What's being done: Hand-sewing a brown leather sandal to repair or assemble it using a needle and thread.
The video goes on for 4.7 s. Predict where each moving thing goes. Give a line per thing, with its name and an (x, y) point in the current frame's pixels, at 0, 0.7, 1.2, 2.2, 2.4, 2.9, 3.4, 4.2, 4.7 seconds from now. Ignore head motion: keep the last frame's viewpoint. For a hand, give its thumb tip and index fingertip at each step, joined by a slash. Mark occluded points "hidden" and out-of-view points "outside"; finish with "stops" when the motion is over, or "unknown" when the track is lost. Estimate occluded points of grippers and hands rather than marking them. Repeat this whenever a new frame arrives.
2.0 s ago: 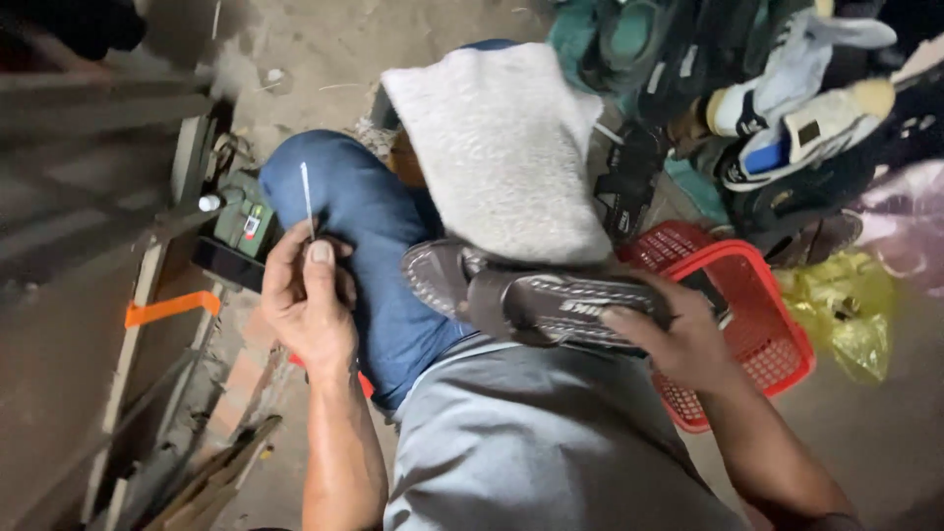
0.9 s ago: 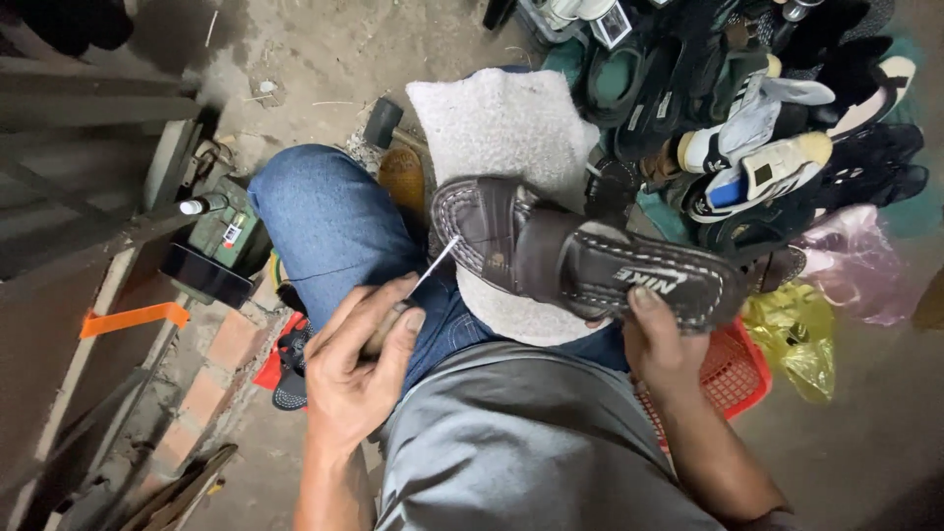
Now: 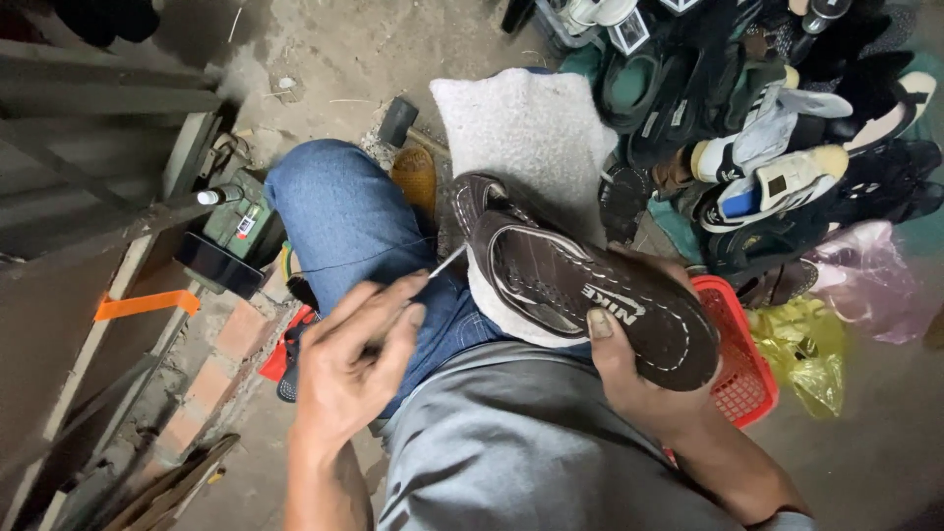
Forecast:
brown leather Nike sandal: (581, 277) (582, 265) (590, 259) (534, 275) (473, 283) (427, 313) (432, 313) (447, 307) (412, 326)
sewing awl with metal needle: (431, 276) (409, 264) (433, 287) (402, 302) (366, 295) (357, 279) (365, 283) (378, 269) (348, 284)
thin dark sewing thread: (361, 260) (361, 260) (361, 260) (361, 260) (361, 260) (361, 260) (361, 260) (361, 260) (472, 219)
left hand: (416, 312)/(421, 281) (392, 299)/(397, 268) (457, 270)/(471, 240) (434, 287)/(451, 248) (404, 276)/(417, 281) (390, 261)/(374, 283) (396, 273)/(377, 295) (410, 262)/(410, 280) (368, 266)/(385, 250)
right hand: (593, 315)/(621, 258) (589, 301)/(620, 248) (605, 284)/(627, 233) (542, 310)/(545, 242) (485, 310)/(480, 244) (487, 305)/(467, 241) (514, 302)/(472, 241) (460, 328)/(472, 238) (491, 296)/(469, 259)

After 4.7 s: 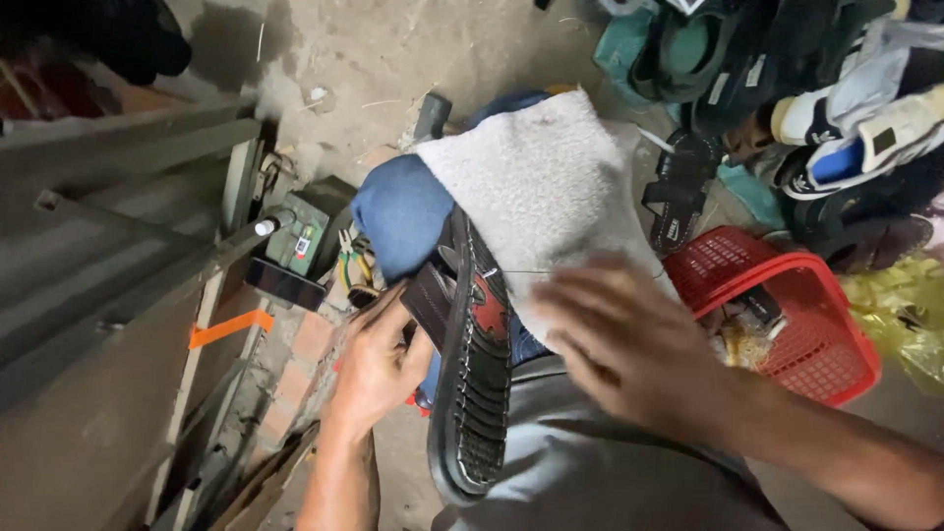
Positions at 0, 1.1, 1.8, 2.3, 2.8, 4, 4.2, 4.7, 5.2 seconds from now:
brown leather Nike sandal: (472, 351) (481, 323) (473, 343) (479, 327) (547, 306) (540, 298) (537, 301) (545, 321) (545, 321)
sewing awl with metal needle: (407, 333) (423, 304) (380, 307) (411, 343) (454, 348) (457, 344) (405, 390) (245, 421) (446, 362)
thin dark sewing thread: (528, 271) (506, 256) (407, 294) (429, 328) (409, 308) (496, 320) (469, 341) (439, 326) (607, 287)
left hand: (424, 313)/(439, 293) (438, 288)/(439, 280) (426, 314)/(390, 301) (444, 341)/(420, 327) (504, 355)/(463, 330) (493, 345)/(486, 352) (444, 397)/(447, 378) (247, 391)/(229, 384) (461, 351)/(478, 331)
right hand: (554, 341)/(528, 306) (533, 273)/(501, 230) (504, 292)/(472, 256) (576, 359)/(554, 369) (583, 360)/(549, 261) (606, 351)/(549, 322) (600, 346)/(543, 325) (617, 351)/(612, 296) (741, 305)/(753, 336)

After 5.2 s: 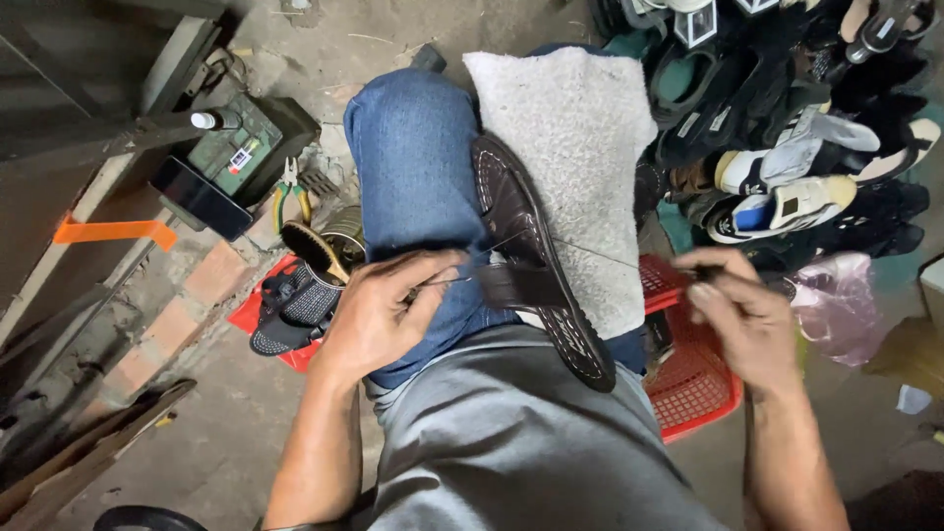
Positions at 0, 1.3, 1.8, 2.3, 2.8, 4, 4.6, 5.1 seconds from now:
brown leather Nike sandal: (537, 265) (583, 260) (588, 280) (577, 260) (587, 245) (501, 276) (469, 271) (442, 260)
sewing awl with metal needle: (425, 288) (403, 256) (524, 348) (524, 246) (519, 226) (405, 280) (406, 256) (395, 236)
thin dark sewing thread: (590, 252) hidden (404, 250) stops
left hand: (442, 281)/(468, 261) (408, 294)/(408, 240) (493, 387)/(515, 351) (493, 317)/(513, 246) (494, 296)/(512, 223) (437, 261)/(453, 255) (436, 232)/(414, 259) (421, 238)/(391, 118)
right hand: (695, 293)/(694, 325) (671, 342)/(641, 330) (643, 345)/(636, 337) (643, 312)/(632, 295) (655, 289)/(661, 324) (505, 367)/(535, 256) (497, 360)/(523, 238) (530, 203)/(537, 178)

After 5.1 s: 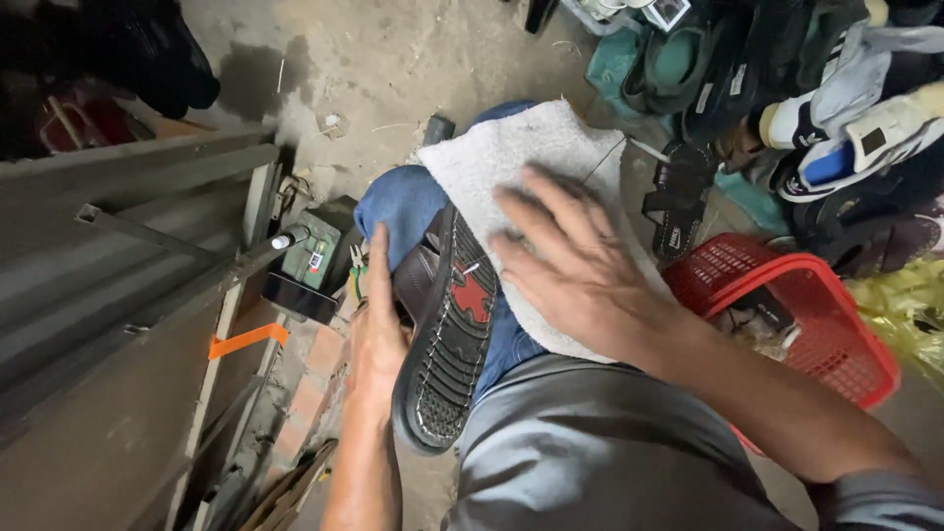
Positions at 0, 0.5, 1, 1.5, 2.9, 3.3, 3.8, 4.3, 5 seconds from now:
brown leather Nike sandal: (447, 327) (456, 331) (447, 314) (447, 309) (465, 318) (423, 327) (454, 335) (440, 342) (419, 321)
sewing awl with metal needle: (404, 317) (410, 321) (396, 303) (358, 349) (425, 322) (399, 333) (393, 333) (377, 345) (404, 329)
thin dark sewing thread: (602, 159) (496, 252) (471, 246) (403, 333) (447, 290) (428, 287) (413, 294) (402, 303) (463, 309)
left hand: (428, 311)/(376, 225) (434, 301)/(396, 227) (426, 291)/(391, 214) (395, 344)/(345, 310) (435, 321)/(431, 331) (413, 326)/(411, 341) (404, 325)/(408, 333) (408, 328)/(384, 302) (425, 308)/(412, 350)
right hand: (502, 263)/(496, 243) (490, 283)/(473, 268) (502, 267)/(470, 233) (499, 276)/(477, 269) (505, 404)/(479, 304) (428, 344)/(411, 304) (392, 328)/(388, 289) (380, 319)/(395, 304) (438, 418)/(423, 315)

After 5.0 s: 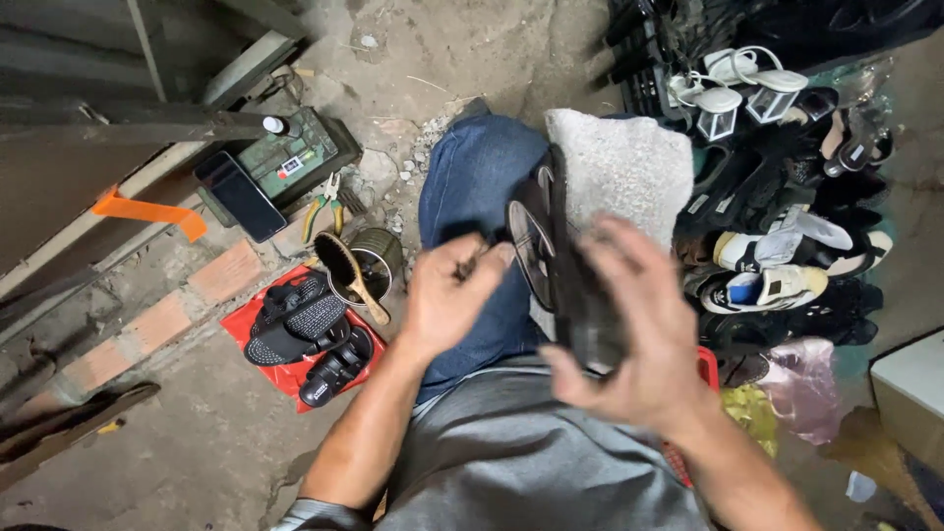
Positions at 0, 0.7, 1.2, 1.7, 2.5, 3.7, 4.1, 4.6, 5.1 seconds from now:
brown leather Nike sandal: (561, 251) (596, 271) (614, 271) (615, 269) (619, 271) (627, 271) stops
sewing awl with metal needle: (472, 263) (544, 301) (551, 275) (562, 252) (516, 277) (567, 252) (558, 253) (555, 247) (561, 243)
thin dark sewing thread: (535, 269) (575, 299) (587, 287) (588, 264) (566, 274) (604, 264) (605, 264) (603, 260) (596, 240)
left hand: (505, 251)/(472, 287) (562, 288)/(540, 316) (560, 265)/(541, 283) (552, 242)/(555, 233) (550, 268)/(554, 258) (565, 246)/(560, 241) (573, 252)/(553, 268) (574, 257)/(555, 243) (576, 254)/(565, 249)
right hand: (541, 351)/(587, 243) (631, 377)/(677, 354) (652, 345)/(695, 392) (655, 335)/(695, 396) (677, 327)/(720, 394) (666, 336)/(707, 394) (665, 339)/(702, 393) (670, 334)/(706, 391) (677, 331)/(708, 385)

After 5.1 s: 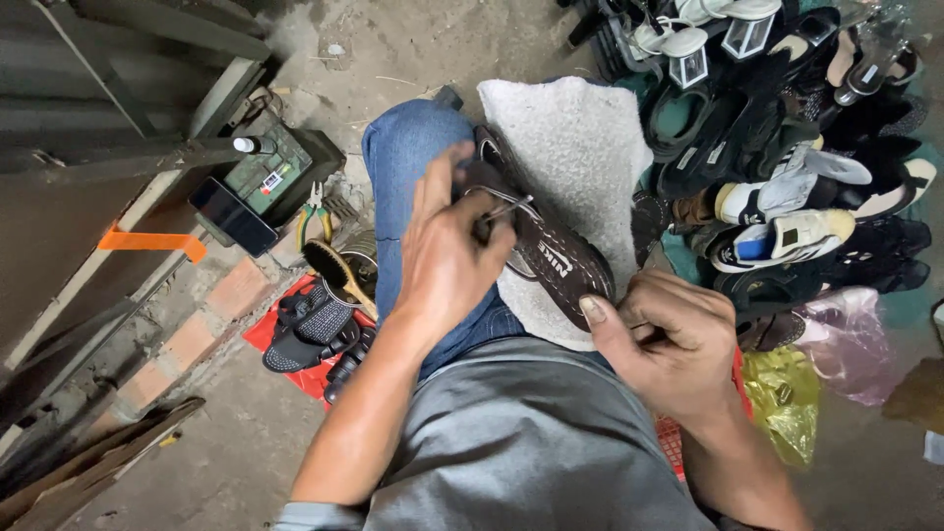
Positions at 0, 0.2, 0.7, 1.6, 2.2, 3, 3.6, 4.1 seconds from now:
brown leather Nike sandal: (546, 236) (551, 232) (545, 232) (477, 235) (520, 244) (578, 224) (600, 228) (594, 239)
sewing awl with metal needle: (493, 218) (414, 298) (159, 408) (435, 297) (496, 305) (546, 300) (425, 251) (554, 237)
thin dark sewing thread: (522, 209) (482, 260) (346, 313) (411, 279) stops
left hand: (508, 227)/(499, 223) (461, 293)/(458, 292) (148, 356)/(156, 399) (435, 290)/(447, 262) (507, 302)/(513, 243) (548, 295)/(554, 230) (421, 274)/(428, 252) (528, 296)/(547, 237)
right hand: (590, 293)/(633, 347) (608, 289)/(651, 344) (603, 299)/(647, 346) (521, 225)/(533, 172) (565, 375)/(572, 235) (659, 335)/(653, 329) (638, 264)/(623, 290) (624, 283)/(608, 272)

